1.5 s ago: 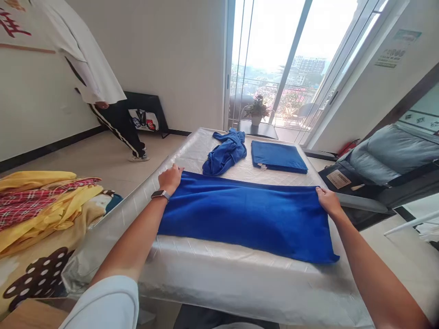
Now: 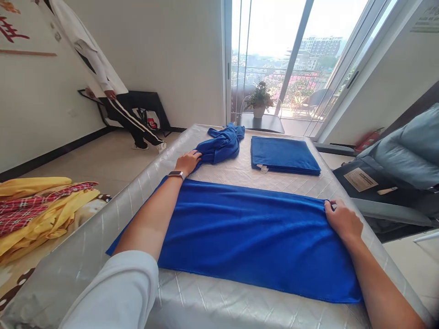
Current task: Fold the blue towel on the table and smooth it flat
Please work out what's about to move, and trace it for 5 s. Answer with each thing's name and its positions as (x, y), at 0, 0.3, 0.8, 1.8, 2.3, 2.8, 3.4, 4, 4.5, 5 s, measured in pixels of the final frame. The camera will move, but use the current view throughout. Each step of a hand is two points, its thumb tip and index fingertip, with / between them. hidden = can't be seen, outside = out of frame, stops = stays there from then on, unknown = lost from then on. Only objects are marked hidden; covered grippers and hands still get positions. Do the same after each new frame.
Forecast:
flat rectangular blue towel: (247, 232) (252, 235) (245, 228) (238, 228) stops
crumpled blue towels: (221, 146) (216, 145) (208, 148) stops
left hand: (200, 159)/(203, 156) (192, 154)/(195, 152) (175, 177)/(176, 178) (239, 196)/(242, 189) (218, 191)/(218, 180) (176, 183)/(172, 174) (176, 182)/(171, 174) (209, 201)/(213, 188) (243, 198)/(242, 187) (205, 186)/(202, 176)
right hand: (326, 202)/(330, 204) (326, 201)/(331, 205) (327, 202)/(332, 204) (241, 203)/(243, 191) (265, 200)/(269, 188) (308, 203)/(313, 194) (311, 202)/(315, 194) (273, 208)/(273, 195) (240, 200)/(243, 188) (283, 201)/(288, 191)

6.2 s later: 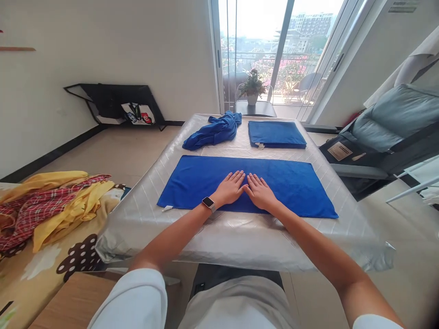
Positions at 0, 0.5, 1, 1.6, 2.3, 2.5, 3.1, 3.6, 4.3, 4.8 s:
left hand: (246, 187)/(247, 176) (181, 193)/(172, 182) (175, 205)/(167, 193) (250, 170)/(247, 163) (199, 161)/(197, 156) (190, 161)/(186, 156) (190, 159)/(186, 156) (246, 163)/(245, 159) (221, 162)/(218, 156) (190, 160)/(184, 155)
right hand: (245, 186)/(247, 177) (308, 196)/(310, 185) (314, 194)/(314, 184) (247, 171)/(248, 163) (292, 167)/(296, 162) (298, 167)/(302, 162) (298, 167)/(302, 161) (247, 167)/(247, 160) (276, 167)/(278, 160) (302, 167)/(307, 163)

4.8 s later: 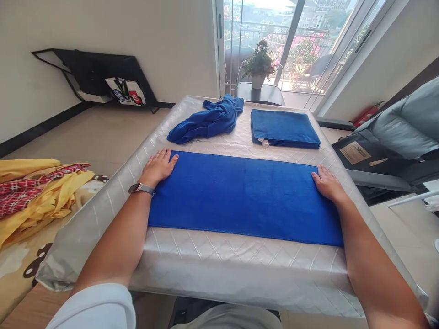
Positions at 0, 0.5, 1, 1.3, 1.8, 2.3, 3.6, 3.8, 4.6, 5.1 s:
left hand: (176, 156)/(169, 149) (181, 155)/(177, 150) (249, 171)/(248, 163) (247, 170)/(244, 160) (212, 161)/(208, 152) (174, 157)/(169, 149) (250, 174)/(246, 163) (240, 169)/(235, 159) (178, 157)/(170, 151) (221, 166)/(218, 162)
right hand: (313, 173)/(318, 166) (313, 170)/(313, 162) (246, 173)/(246, 161) (244, 172)/(245, 160) (280, 171)/(284, 161) (309, 172)/(313, 165) (245, 174)/(247, 163) (255, 172)/(259, 161) (310, 173)/(316, 167) (270, 173)/(270, 163)

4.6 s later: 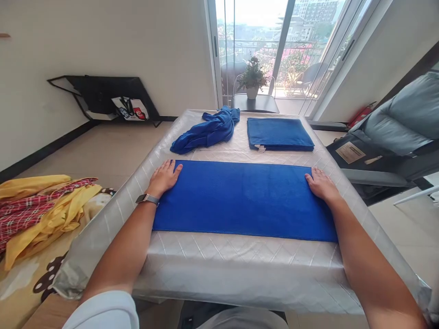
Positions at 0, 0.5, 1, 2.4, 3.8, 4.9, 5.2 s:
left hand: (181, 166)/(174, 161) (221, 171)/(219, 169) (247, 174)/(245, 166) (178, 163)/(172, 159) (218, 167)/(216, 159) (222, 167)/(221, 159) (247, 191)/(245, 178)
right hand: (306, 174)/(312, 168) (267, 176)/(267, 167) (243, 177)/(245, 167) (305, 173)/(309, 165) (265, 173)/(269, 163) (274, 176)/(278, 164) (244, 188)/(248, 176)

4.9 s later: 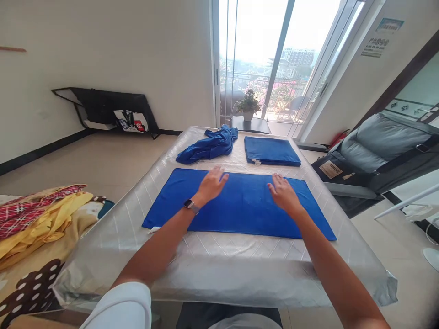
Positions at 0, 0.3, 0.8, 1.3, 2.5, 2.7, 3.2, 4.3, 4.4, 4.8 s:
left hand: (225, 175)/(223, 169) (246, 196)/(244, 186) (198, 199)/(193, 187) (164, 218)/(156, 202) (170, 220)/(166, 205) (169, 221)/(160, 205) (200, 205)/(194, 192) (203, 176)/(198, 169) (192, 174)/(187, 168) (185, 173)/(177, 168)
right hand: (269, 184)/(272, 174) (243, 194)/(246, 184) (279, 199)/(284, 189) (310, 202)/(309, 194) (309, 219)/(311, 207) (310, 219)/(313, 207) (276, 201)/(275, 189) (282, 183)/(285, 176) (292, 183)/(295, 177) (294, 183)/(297, 177)

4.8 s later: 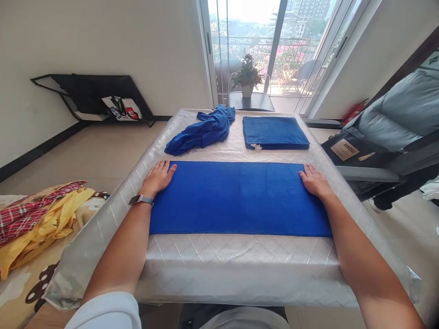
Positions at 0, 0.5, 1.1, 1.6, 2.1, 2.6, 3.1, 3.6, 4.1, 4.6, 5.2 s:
left hand: (175, 166)/(167, 161) (171, 164)/(172, 159) (242, 169)/(241, 164) (227, 169)/(225, 161) (176, 165)/(170, 159) (176, 165)/(171, 158) (185, 164)/(181, 155) (241, 173)/(239, 163) (233, 170)/(231, 161) (179, 167)/(177, 160) (176, 165)/(171, 159)
right hand: (300, 171)/(304, 164) (301, 171)/(302, 164) (241, 174)/(241, 163) (256, 172)/(257, 162) (300, 170)/(304, 162) (300, 169)/(304, 162) (294, 168)/(293, 158) (239, 176)/(238, 165) (244, 173)/(246, 163) (300, 170)/(304, 163) (301, 169)/(305, 163)

